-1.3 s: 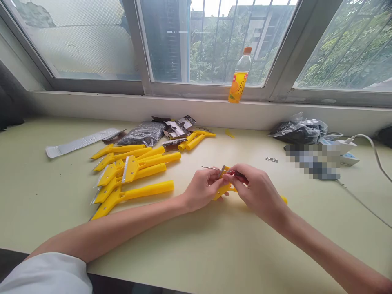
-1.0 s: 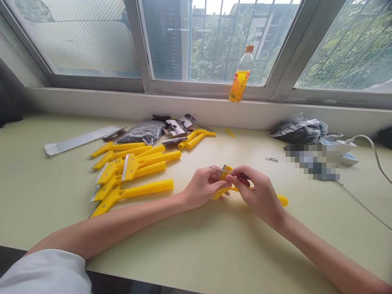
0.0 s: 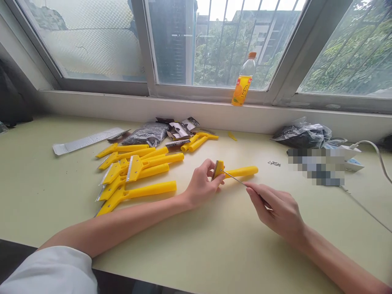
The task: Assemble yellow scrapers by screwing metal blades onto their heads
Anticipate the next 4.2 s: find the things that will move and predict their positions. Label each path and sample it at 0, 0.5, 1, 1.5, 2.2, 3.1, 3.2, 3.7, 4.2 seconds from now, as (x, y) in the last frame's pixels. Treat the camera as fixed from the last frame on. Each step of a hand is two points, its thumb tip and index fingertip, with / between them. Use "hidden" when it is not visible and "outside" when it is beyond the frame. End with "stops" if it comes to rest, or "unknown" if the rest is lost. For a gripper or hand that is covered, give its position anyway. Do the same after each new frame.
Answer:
yellow scraper with metal blade: (230, 173) (230, 174) (227, 171) (224, 167) stops
right hand: (252, 194)/(244, 189) (251, 194)/(242, 189) (246, 194)/(246, 191) (248, 193)/(249, 195) (250, 191)/(247, 193) (250, 190)/(257, 198) (249, 191)/(255, 196) (243, 192)/(248, 197) (242, 192)/(248, 194)

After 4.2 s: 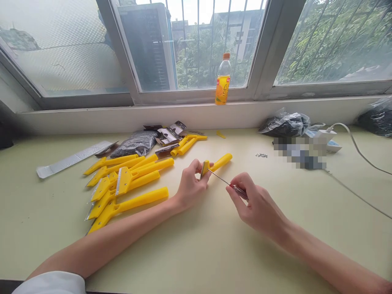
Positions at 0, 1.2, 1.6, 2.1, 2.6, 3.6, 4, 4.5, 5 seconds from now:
yellow scraper with metal blade: (214, 167) (214, 166) (214, 165) (214, 165) (214, 165) (214, 166) (218, 167) (218, 169) (222, 171)
left hand: (215, 171)/(203, 175) (214, 172)/(202, 174) (213, 171)/(203, 173) (212, 172)/(202, 174) (212, 171)/(202, 174) (214, 172)/(203, 177) (216, 174)/(204, 179) (218, 180)/(209, 185) (216, 182)/(211, 185)
right hand: (230, 189)/(236, 191) (234, 182)/(241, 191) (234, 183)/(241, 190) (234, 182)/(242, 193) (234, 182)/(239, 191) (228, 183)/(234, 193) (229, 182)/(229, 189) (234, 185)/(229, 194) (234, 189)/(227, 192)

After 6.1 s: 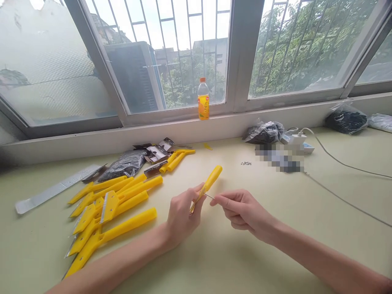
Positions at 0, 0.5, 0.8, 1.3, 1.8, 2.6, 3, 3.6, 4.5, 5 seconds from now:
yellow scraper with metal blade: (205, 187) (208, 186) (206, 186) (204, 182) (228, 172) (208, 195) (204, 187) (209, 199) (200, 188) (195, 174)
small screwdriver: (214, 198) (218, 196) (220, 189) (222, 182) (227, 181) (238, 178) (231, 183) (232, 195) (226, 187) (227, 173)
left hand: (203, 199)/(199, 205) (208, 209)/(205, 205) (212, 212)/(208, 202) (203, 194)/(200, 186) (199, 190)/(196, 180) (210, 207)/(198, 209) (207, 201)/(196, 205) (202, 207)/(197, 208) (202, 195)/(195, 197) (200, 184)/(199, 185)
right hand: (216, 196)/(215, 209) (221, 201)/(219, 208) (222, 194)/(217, 194) (226, 185)/(219, 181) (249, 172)/(246, 173) (244, 184)/(240, 181) (234, 186)/(229, 191) (232, 196)/(233, 209) (233, 192)/(227, 195) (231, 175)/(227, 177)

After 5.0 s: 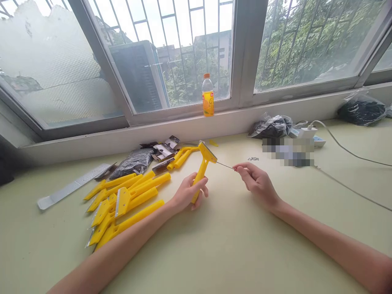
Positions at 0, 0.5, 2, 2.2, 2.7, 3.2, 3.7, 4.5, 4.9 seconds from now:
yellow scraper with metal blade: (202, 169) (198, 176) (201, 178) (201, 179) (202, 178) (202, 177) (204, 177) stops
small screwdriver: (234, 168) (221, 198) (221, 203) (222, 206) (220, 208) hidden hidden hidden hidden
left hand: (207, 179)/(207, 180) (199, 170)/(207, 181) (209, 177)/(208, 184) (209, 177)/(209, 184) (211, 178)/(209, 184) (213, 181)/(210, 184) (214, 183)/(211, 186) (218, 187)/(213, 188) (214, 184)/(214, 184)
right hand: (238, 169)/(234, 172) (234, 207)/(223, 200) (219, 206)/(208, 186) (218, 212)/(211, 189) (220, 221)/(213, 194) (220, 210)/(210, 192) (220, 212)/(211, 200) (222, 211)/(211, 204) (220, 207)/(212, 191)

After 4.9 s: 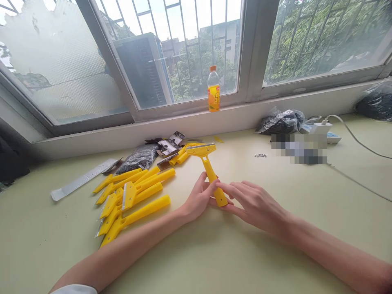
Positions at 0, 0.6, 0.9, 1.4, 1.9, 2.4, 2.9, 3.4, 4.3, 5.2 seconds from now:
right hand: (225, 203)/(217, 187) (223, 208)/(214, 194) (224, 205)/(217, 196) (225, 207)/(213, 197) (226, 208)/(215, 202) (226, 207)/(217, 203) (224, 209)/(216, 203) (226, 210)/(217, 204) (223, 217)/(218, 207) (225, 211)/(217, 203)

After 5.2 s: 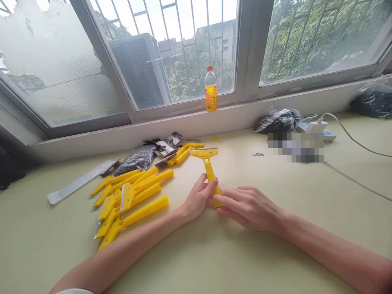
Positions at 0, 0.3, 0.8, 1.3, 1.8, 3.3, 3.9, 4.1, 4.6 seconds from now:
right hand: (223, 210)/(215, 203) (222, 215)/(215, 205) (223, 212)/(216, 205) (224, 209)/(216, 203) (224, 209)/(215, 203) (224, 208)/(215, 205) (222, 213)/(216, 206) (221, 215)/(216, 206) (221, 219)/(214, 207)

